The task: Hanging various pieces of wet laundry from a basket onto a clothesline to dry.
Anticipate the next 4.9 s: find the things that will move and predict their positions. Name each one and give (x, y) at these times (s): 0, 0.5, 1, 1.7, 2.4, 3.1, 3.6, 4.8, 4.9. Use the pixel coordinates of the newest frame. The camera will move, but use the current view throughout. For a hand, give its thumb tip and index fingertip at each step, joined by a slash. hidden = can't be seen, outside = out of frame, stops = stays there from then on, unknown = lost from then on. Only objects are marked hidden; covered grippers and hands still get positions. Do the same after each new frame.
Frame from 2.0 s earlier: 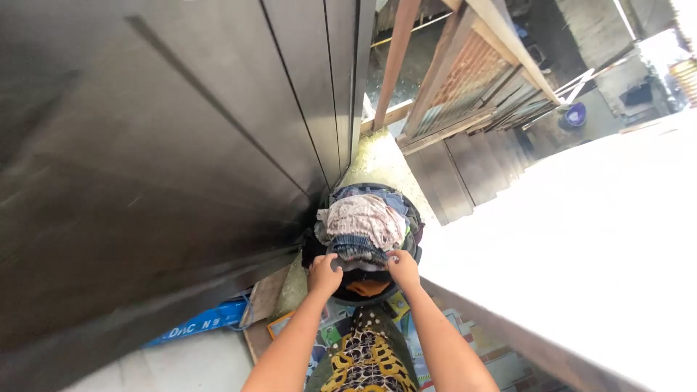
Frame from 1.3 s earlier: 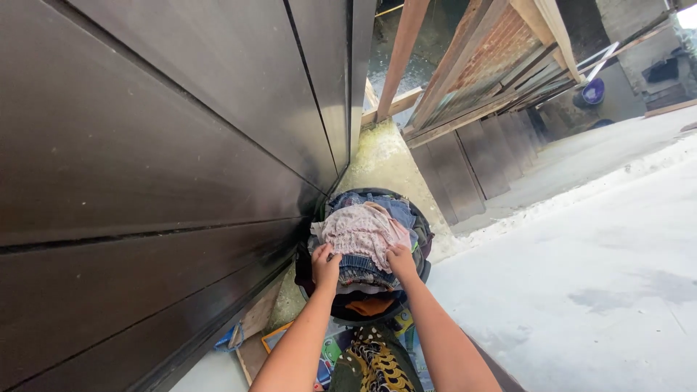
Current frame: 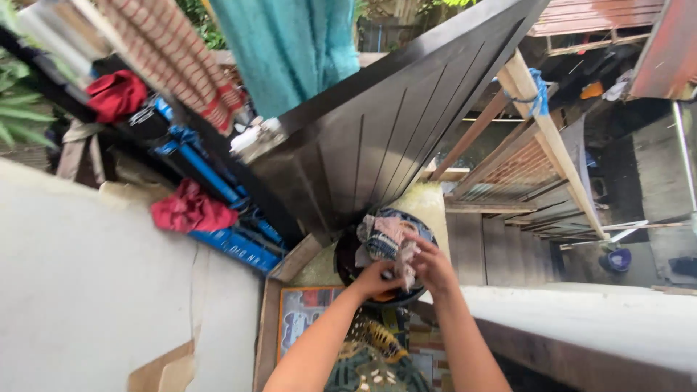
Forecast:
pale patterned underwear: (406, 261) (279, 326) outside outside outside outside outside outside outside
left hand: (409, 283)/(403, 272) (276, 322)/(288, 309) outside outside outside outside outside outside outside
right hand: (412, 255)/(406, 235) (278, 306)/(268, 299) outside (9, 347)/(10, 345) outside outside outside outside outside

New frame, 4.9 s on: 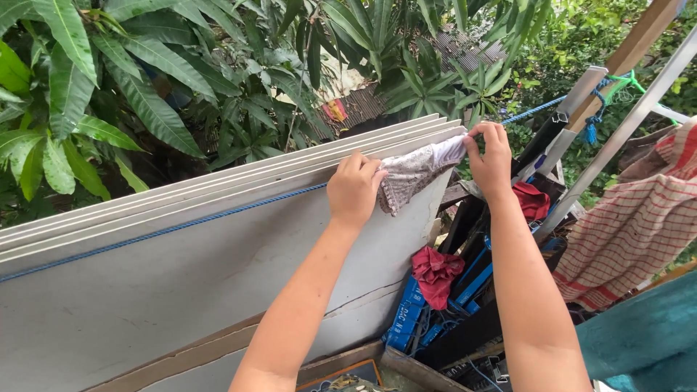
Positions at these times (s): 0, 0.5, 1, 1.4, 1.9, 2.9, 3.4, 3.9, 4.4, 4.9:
left hand: (384, 173)/(376, 166) (387, 187)/(388, 179) (420, 302)/(426, 295) outside outside outside outside outside outside outside/(378, 381)
right hand: (466, 138)/(473, 135) (468, 172)/(473, 160) (488, 317)/(497, 306) outside outside outside outside outside outside outside/(385, 389)

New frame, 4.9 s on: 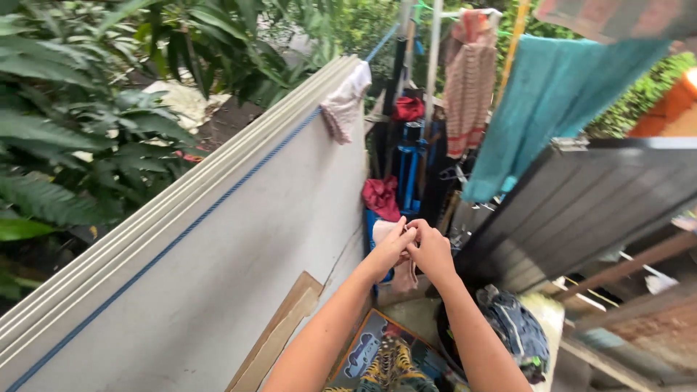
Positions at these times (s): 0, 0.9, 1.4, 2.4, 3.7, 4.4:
plain pink underwear: (396, 253) (332, 191) (336, 168) (337, 158) (306, 135) (313, 157)
left hand: (415, 229)/(404, 217) (330, 169)/(321, 161) (316, 185)/(313, 179) (339, 193)/(338, 172) (282, 152)/(276, 147) (299, 163)/(291, 164)
right hand: (409, 237)/(408, 229) (336, 170)/(333, 165) (327, 126)/(327, 126) (346, 106)/(347, 103) (322, 74)/(321, 71) (321, 132)/(317, 124)

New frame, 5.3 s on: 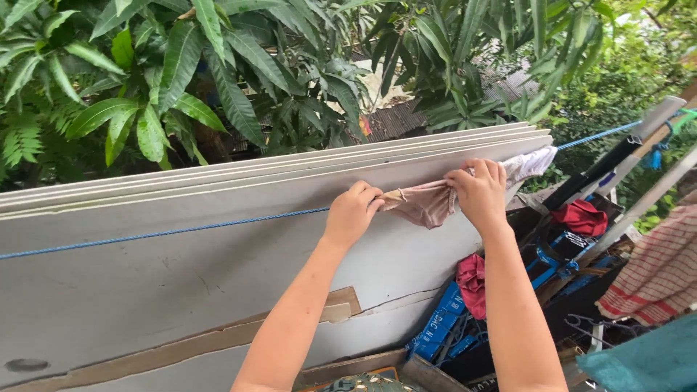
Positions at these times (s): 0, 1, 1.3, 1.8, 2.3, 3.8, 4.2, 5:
plain pink underwear: (423, 203) (441, 208) stops
blue denim shorts: hidden outside outside outside outside outside outside (377, 281)
left hand: (382, 200)/(379, 196) (464, 385)/(483, 374) outside outside outside outside (494, 379)/(495, 360) (336, 249)/(333, 237)
right hand: (447, 181)/(451, 177) outside outside outside outside outside outside (426, 292)/(434, 264)

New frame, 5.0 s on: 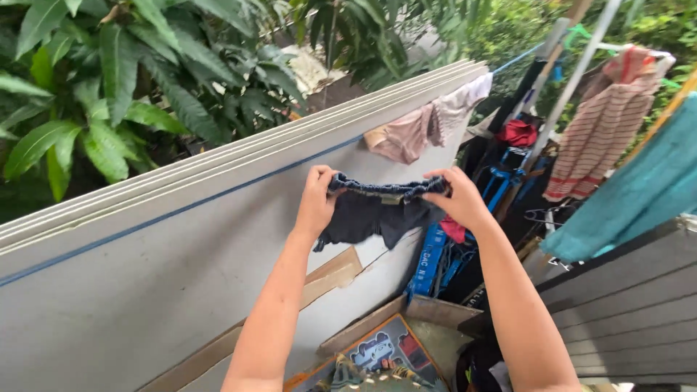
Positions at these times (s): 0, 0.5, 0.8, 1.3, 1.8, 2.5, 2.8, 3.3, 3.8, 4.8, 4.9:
blue denim shorts: (379, 211) (338, 213) (330, 209) (321, 239) (346, 206) (330, 182) (326, 179) (324, 184) (329, 207) (322, 200) (323, 200)
left hand: (343, 186)/(339, 176) (287, 188)/(287, 178) (287, 202)/(283, 192) (331, 203)/(322, 178) (347, 243)/(331, 233) (259, 189)/(275, 180) (261, 183)/(271, 179) (266, 203)/(268, 185) (279, 198)/(254, 184) (294, 199)/(290, 197) (294, 203)/(289, 198)
right hand: (425, 200)/(425, 175) (375, 178)/(373, 155) (363, 164)/(366, 154) (332, 207)/(323, 198) (353, 160)/(351, 149) (379, 145)/(373, 135) (380, 150)/(366, 131) (381, 143)/(367, 131) (358, 143)/(377, 143) (369, 172)/(358, 156) (364, 167)/(355, 156)

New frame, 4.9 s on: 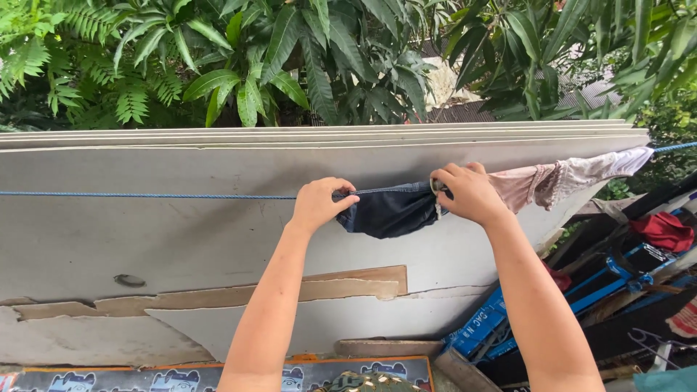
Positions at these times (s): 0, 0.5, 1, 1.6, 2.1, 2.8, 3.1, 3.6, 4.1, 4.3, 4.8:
blue denim shorts: (392, 209) (394, 212) (398, 204) (407, 197) stops
left hand: (355, 198)/(354, 192) (357, 198)/(356, 190) (360, 179)/(358, 172) (486, 272)/(511, 264) outside outside outside outside outside outside outside
right hand: (439, 193)/(434, 179) (442, 190)/(433, 177) (435, 185)/(436, 167) (531, 317)/(545, 309) outside outside outside outside outside outside outside

